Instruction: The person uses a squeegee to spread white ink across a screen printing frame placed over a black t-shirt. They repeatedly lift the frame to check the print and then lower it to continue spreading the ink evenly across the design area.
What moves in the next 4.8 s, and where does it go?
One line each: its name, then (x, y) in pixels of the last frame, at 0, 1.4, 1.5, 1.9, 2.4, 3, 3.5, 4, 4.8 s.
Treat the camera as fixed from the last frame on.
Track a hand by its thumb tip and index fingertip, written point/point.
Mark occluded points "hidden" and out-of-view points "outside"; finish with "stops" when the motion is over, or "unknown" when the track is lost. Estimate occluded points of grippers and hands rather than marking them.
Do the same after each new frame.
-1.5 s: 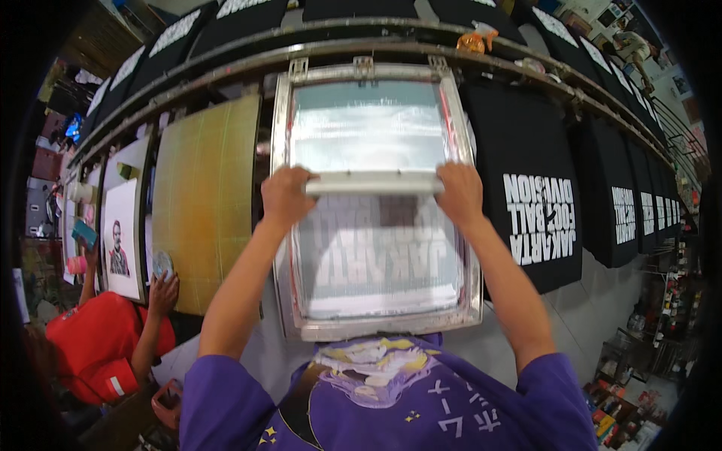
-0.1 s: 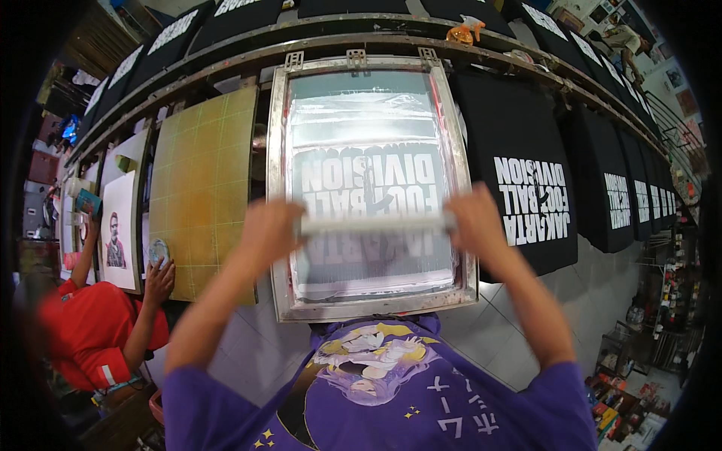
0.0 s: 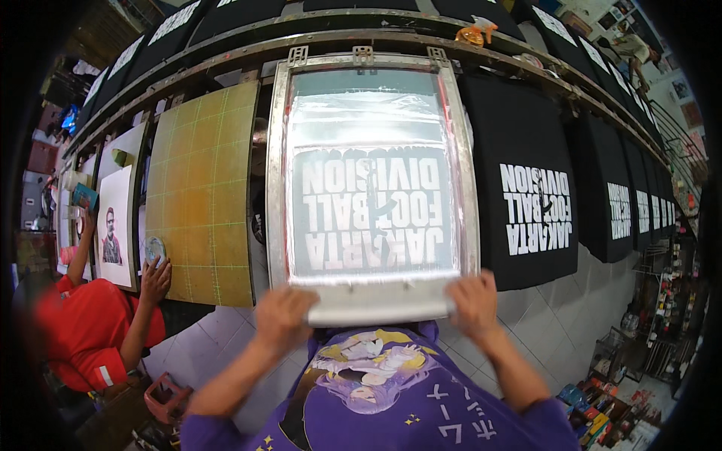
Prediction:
metal screen printing frame: (371, 185) (371, 185) (371, 185) (377, 189) (387, 194) (516, 247) (572, 284) (557, 217) (554, 187)
long metal squeegee: (380, 304) (375, 308) (371, 309) (374, 306) (374, 306) (449, 351) (507, 360) (524, 306) (526, 287)
left hand: (308, 317)/(313, 299) (324, 329)/(319, 316) (326, 333)/(310, 310) (268, 288)/(269, 309) (261, 248)/(271, 259) (395, 289)/(385, 279) (496, 307)/(478, 300) (476, 272)/(464, 275) (464, 252)/(454, 252)
right hand: (457, 304)/(449, 291) (432, 325)/(427, 304) (431, 330)/(431, 304) (459, 270)/(474, 271) (479, 227)/(474, 230) (559, 318)/(544, 312) (583, 336)/(570, 335) (587, 246)/(576, 250) (583, 228)/(576, 231)

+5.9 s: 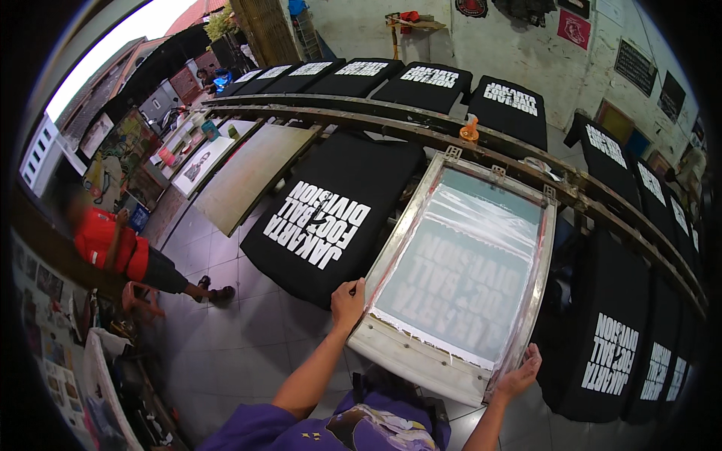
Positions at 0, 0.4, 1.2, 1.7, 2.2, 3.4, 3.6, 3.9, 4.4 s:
right hand: (537, 358)/(534, 346) (536, 357)/(533, 346) (531, 352)/(523, 346) (524, 349)/(516, 346) (522, 349)/(514, 346) (549, 348)/(535, 340) stops

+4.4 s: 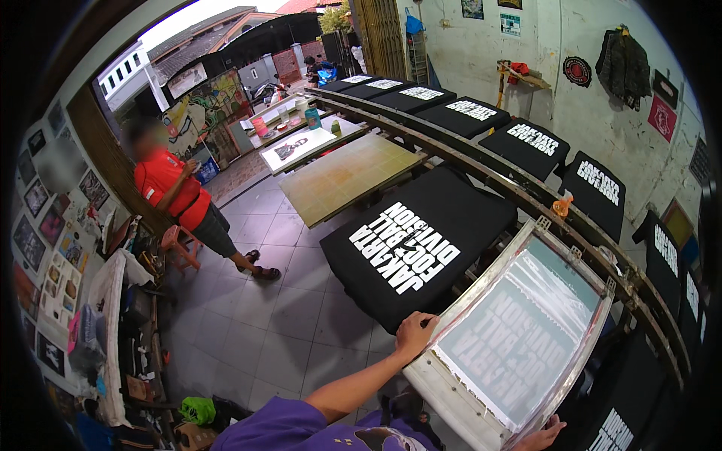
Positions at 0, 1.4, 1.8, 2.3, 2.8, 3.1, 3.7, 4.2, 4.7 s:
long metal squeegee: (455, 406) (453, 402) (459, 389) (471, 402) (465, 404) (508, 361) (476, 394) (455, 414) (552, 300)
left hand: (437, 318)/(433, 318) (421, 309)/(421, 303) (433, 340)/(436, 314) (428, 376)/(449, 367) (421, 369)/(441, 367) (459, 330)/(476, 325) (432, 361)/(451, 358) (419, 384)/(432, 380) (522, 283)/(523, 267)
right hand: (565, 423)/(551, 416) (465, 449)/(479, 431) (489, 436)/(506, 415) (503, 439)/(512, 427) (496, 439)/(500, 433) (541, 398)/(544, 392) (510, 430)/(512, 425) (487, 450)/(489, 445) (576, 333)/(584, 327)

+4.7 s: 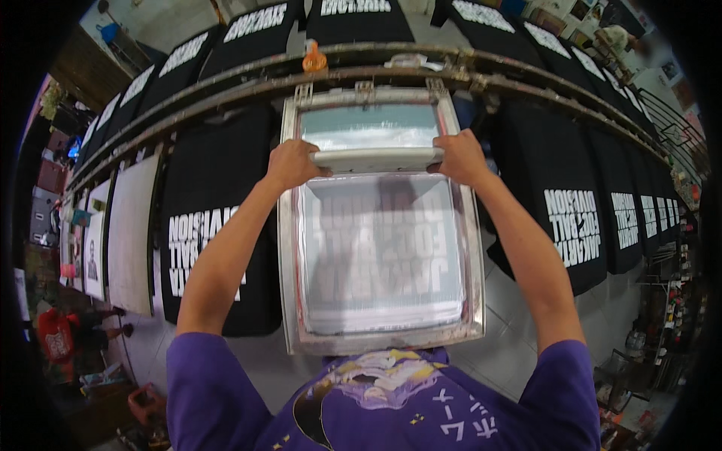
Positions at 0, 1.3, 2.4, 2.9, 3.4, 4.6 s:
long metal squeegee: (377, 159) (379, 208) (390, 348) (374, 159) (388, 355) (385, 339)
left hand: (327, 174)/(315, 157) (321, 221)/(325, 203) (330, 355)/(336, 346) (325, 179)/(313, 165) (330, 363)/(334, 350) (336, 358)/(338, 343)
right hand: (435, 165)/(440, 152) (444, 208)/(440, 200) (457, 341)/(452, 337) (431, 172)/(435, 151) (454, 354)/(449, 344) (451, 350)/(443, 331)

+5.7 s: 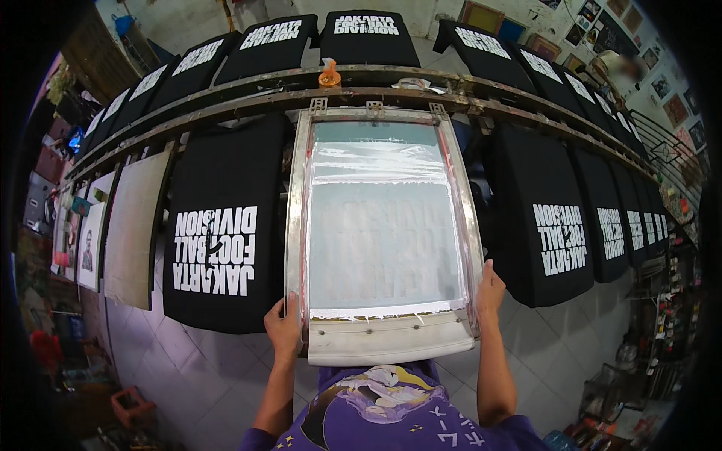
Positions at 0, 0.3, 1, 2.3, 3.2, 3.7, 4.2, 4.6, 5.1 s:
metal screen printing frame: (382, 225) (434, 223) (566, 330) (553, 231) (550, 222) stops
long metal squeegee: (390, 341) (417, 356) (508, 402) (563, 314) (564, 302) (568, 304) (568, 302) (560, 303) (558, 299)
left hand: (293, 294)/(295, 298) (333, 302)/(327, 297) (528, 348)/(516, 330) (519, 296)/(504, 294) (515, 284)/(500, 280) (518, 287)/(503, 284) (519, 283)/(503, 279) (508, 282)/(494, 276) (502, 286)/(496, 281)
right hand: (488, 262)/(477, 273) (530, 301)/(518, 301) (570, 400)/(566, 397) (602, 261)/(592, 263) (599, 247)/(591, 254) (597, 251)/(592, 253) (599, 249)/(592, 253) (592, 253)/(588, 253) (583, 302)/(581, 285)

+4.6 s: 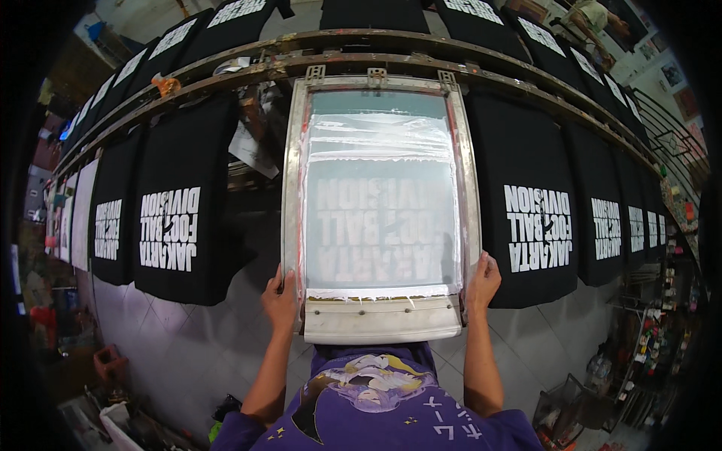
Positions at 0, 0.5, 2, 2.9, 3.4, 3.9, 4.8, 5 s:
long metal squeegee: (382, 320) (369, 315) (389, 309) (386, 138) (391, 306) (375, 127) (412, 189) (390, 138)
left hand: (291, 274)/(281, 264) (262, 277)/(264, 270) (331, 318)/(338, 303) (337, 139)/(331, 128) (324, 308)/(337, 292) (329, 135)/(322, 124) (388, 256)/(374, 240) (336, 152)/(330, 142)
right hand: (483, 254)/(481, 252) (426, 330)/(428, 304) (456, 304)/(452, 299) (450, 142)/(446, 139) (456, 307)/(453, 304) (439, 126)/(431, 120) (447, 138)/(441, 135) (450, 136)/(448, 126)

